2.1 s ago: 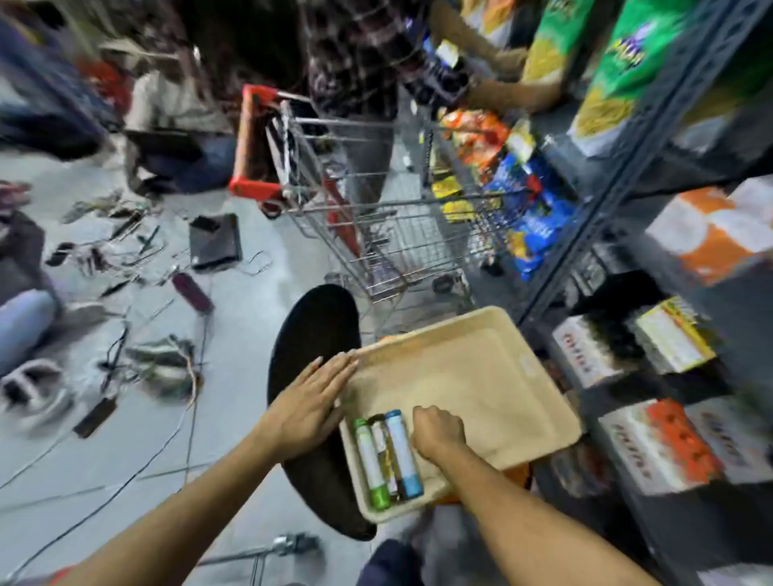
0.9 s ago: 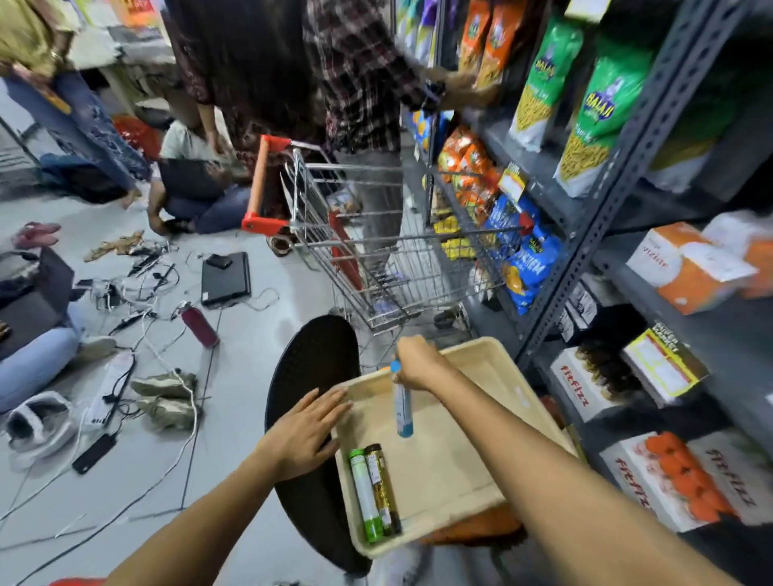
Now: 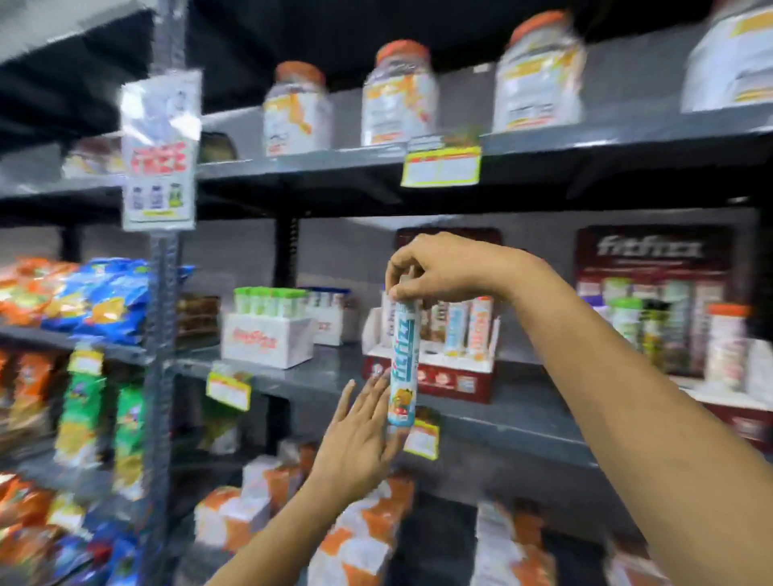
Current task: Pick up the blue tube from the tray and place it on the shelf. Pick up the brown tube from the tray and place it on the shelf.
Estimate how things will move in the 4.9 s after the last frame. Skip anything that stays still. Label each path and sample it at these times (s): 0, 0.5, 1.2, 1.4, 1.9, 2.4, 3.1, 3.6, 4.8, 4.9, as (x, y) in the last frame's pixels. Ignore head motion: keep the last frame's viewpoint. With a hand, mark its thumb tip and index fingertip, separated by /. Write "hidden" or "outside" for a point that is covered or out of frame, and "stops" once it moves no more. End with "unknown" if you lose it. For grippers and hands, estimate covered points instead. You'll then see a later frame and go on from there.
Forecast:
blue and white tube: (403, 360) (635, 323) (676, 339) (676, 342) (643, 341) stops
brown tube: outside outside outside outside outside outside outside outside (380, 306) (400, 308)
left hand: (403, 427)/(398, 388) (547, 411)/(530, 395) (541, 413)/(526, 398) (540, 412)/(526, 398) (426, 439)/(416, 393) outside unknown
right hand: (392, 293)/(390, 300) (626, 260)/(610, 267) (678, 293)/(661, 282) (676, 306)/(664, 299) (447, 330)/(439, 324) outside outside outside (396, 262)/(389, 263) (404, 266)/(405, 262)

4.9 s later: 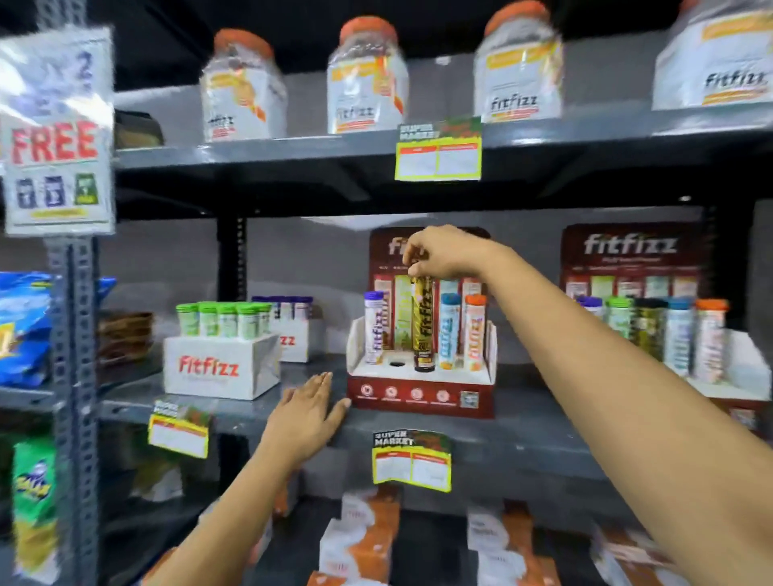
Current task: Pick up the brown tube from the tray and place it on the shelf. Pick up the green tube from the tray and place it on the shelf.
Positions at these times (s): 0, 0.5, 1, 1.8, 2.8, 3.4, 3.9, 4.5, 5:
green and white tube: hidden hidden hidden hidden hidden hidden (172, 444) (387, 326) (392, 327)
left hand: (353, 399)/(329, 376) (345, 403)/(330, 394) (287, 447)/(277, 407) unknown
right hand: (409, 270)/(406, 265) (408, 302)/(412, 295) (321, 334)/(321, 330) outside unknown

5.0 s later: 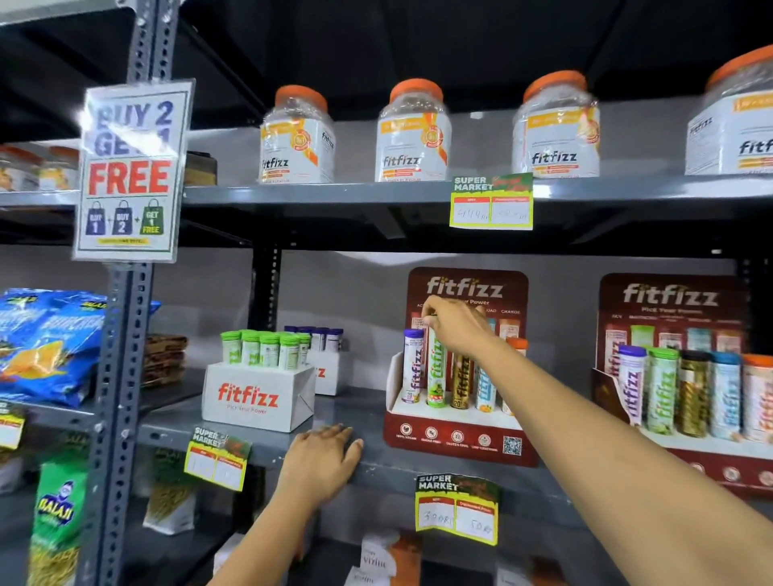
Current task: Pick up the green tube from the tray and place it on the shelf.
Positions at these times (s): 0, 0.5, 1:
left hand: (358, 439)/(353, 422) (357, 439)/(353, 423) (368, 425)/(351, 403)
right hand: (426, 317)/(425, 318) (434, 315)/(434, 317) (439, 321)/(444, 309)

